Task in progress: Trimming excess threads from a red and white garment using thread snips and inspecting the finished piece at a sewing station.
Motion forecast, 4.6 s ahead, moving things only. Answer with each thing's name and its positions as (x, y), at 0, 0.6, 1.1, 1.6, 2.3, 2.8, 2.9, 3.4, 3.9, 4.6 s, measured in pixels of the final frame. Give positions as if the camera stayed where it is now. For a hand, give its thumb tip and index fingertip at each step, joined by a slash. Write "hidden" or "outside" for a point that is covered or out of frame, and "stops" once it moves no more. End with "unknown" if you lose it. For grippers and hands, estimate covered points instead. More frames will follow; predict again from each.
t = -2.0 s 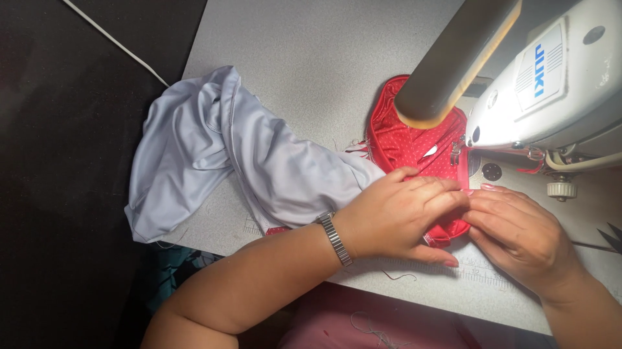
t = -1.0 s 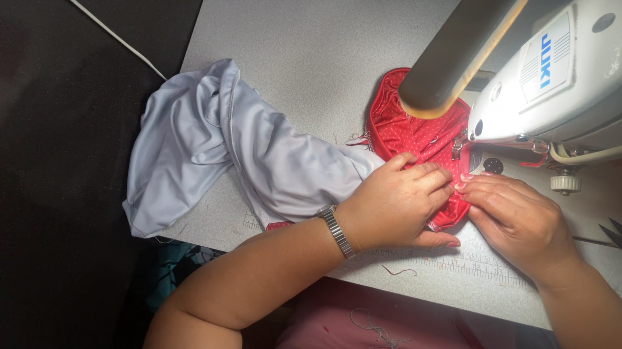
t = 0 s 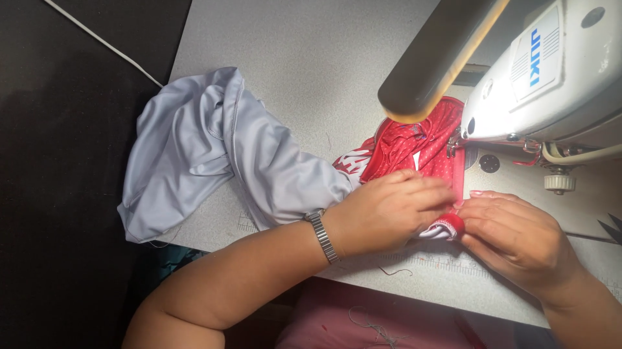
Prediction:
left hand: (435, 225)/(450, 213) (426, 244)/(436, 213) (429, 231)/(437, 196) (433, 213)/(432, 219) (438, 264)/(453, 196) (450, 258)/(460, 181) (442, 264)/(460, 190) (446, 263)/(442, 200) (446, 256)/(442, 192) (434, 249)/(448, 192)
right hand: (459, 233)/(459, 224) (458, 226)/(458, 221) (458, 211)/(457, 207) (458, 203)/(457, 196) (457, 225)/(475, 230) (457, 219)/(461, 213) (457, 218)/(460, 214) (456, 212)/(458, 212) (456, 204)/(456, 203) (458, 211)/(466, 211)

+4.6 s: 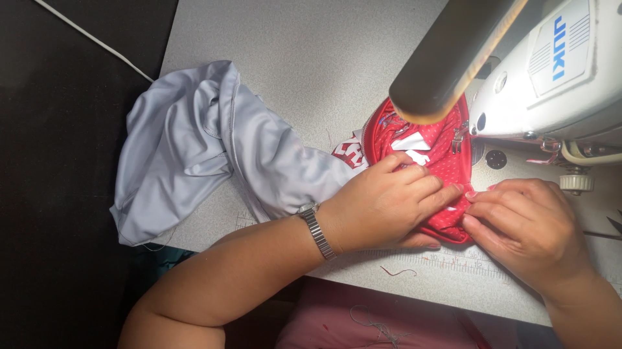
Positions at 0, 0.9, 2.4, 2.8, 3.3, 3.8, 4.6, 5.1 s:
red and white garment: (294, 172) (294, 171) (294, 159) stops
left hand: (439, 249)/(453, 190) (445, 243)/(447, 190) (442, 222)/(447, 167) (434, 217)/(435, 179) (441, 215)/(441, 172) (441, 214)/(435, 173) (443, 203)/(438, 163) (442, 201)/(435, 159)
right hand: (463, 209)/(471, 209) (464, 202)/(461, 194) (469, 185)/(464, 173) (472, 187)/(464, 175) (476, 186)/(468, 185) (474, 186)/(469, 184) (474, 179)/(470, 170) (473, 174)/(467, 167)

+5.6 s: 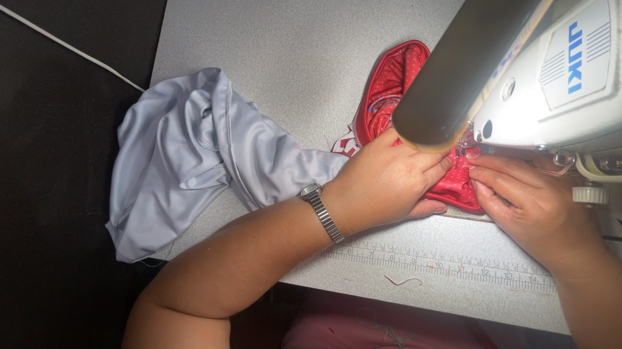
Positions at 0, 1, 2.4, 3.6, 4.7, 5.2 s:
red and white garment: (289, 167) (290, 162) (302, 87) (295, 112) (304, 113) (303, 114)
left hand: (449, 210)/(448, 156) (448, 224)/(459, 161) (444, 208)/(459, 164) (475, 326)/(451, 292) (462, 250)/(455, 191) (456, 275)/(445, 247)
right hand: (478, 178)/(471, 170) (497, 183)/(476, 162) (463, 191)/(464, 187) (477, 209)/(466, 198) (477, 202)/(472, 198) (474, 197)/(468, 189)

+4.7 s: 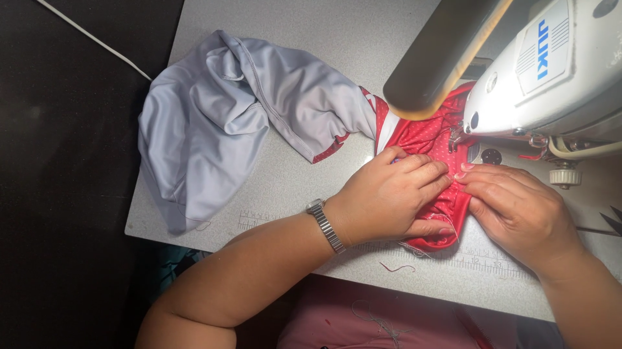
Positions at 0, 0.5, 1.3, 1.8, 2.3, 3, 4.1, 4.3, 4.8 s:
left hand: (453, 232)/(448, 179) (448, 254)/(437, 229) (455, 258)/(440, 195) (456, 250)/(441, 187) (450, 238)/(441, 219) (438, 207)/(445, 200) (431, 231)/(443, 182) (431, 226)/(447, 179) (438, 193)/(457, 181)
right hand: (468, 189)/(463, 185) (465, 185)/(459, 177) (467, 210)/(461, 206) (465, 200)/(457, 192) (466, 192)/(458, 183) (464, 215)/(460, 214) (471, 191)/(460, 187) (470, 185)/(460, 183) (468, 214)/(464, 206)

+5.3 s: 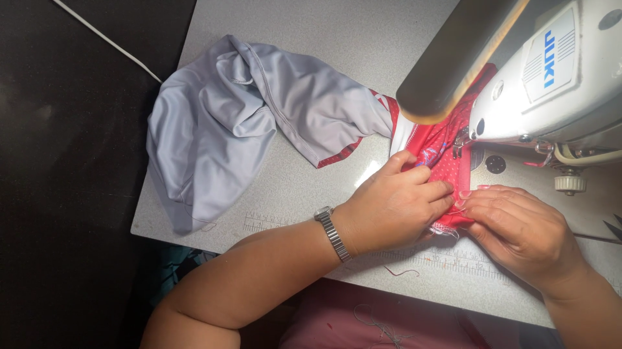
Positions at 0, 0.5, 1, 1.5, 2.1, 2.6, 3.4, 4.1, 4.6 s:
red and white garment: (317, 109) (317, 110) (314, 110) (313, 129) stops
left hand: (441, 214)/(442, 203) (440, 224)/(447, 185) (432, 218)/(429, 234) (458, 271)/(461, 195) (464, 262)/(445, 204) (465, 251)/(449, 187) (465, 276)/(468, 213) (425, 251)/(450, 196) (441, 237)/(449, 185)
right hand: (466, 220)/(466, 213) (470, 205)/(465, 198) (467, 196)/(461, 192) (477, 226)/(474, 219) (470, 213)/(467, 209) (472, 198)/(464, 193) (482, 213)/(472, 207) (482, 203)/(469, 206) (490, 189)/(466, 191)

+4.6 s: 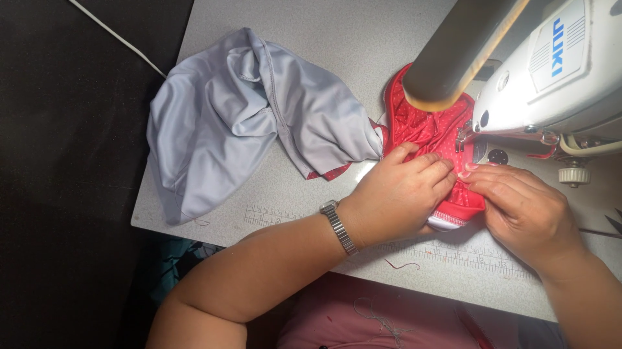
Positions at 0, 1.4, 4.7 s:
left hand: (441, 230)/(450, 178) (460, 227)/(451, 182) (464, 211)/(463, 165)
right hand: (491, 182)/(467, 184) (476, 195)/(468, 192) unknown

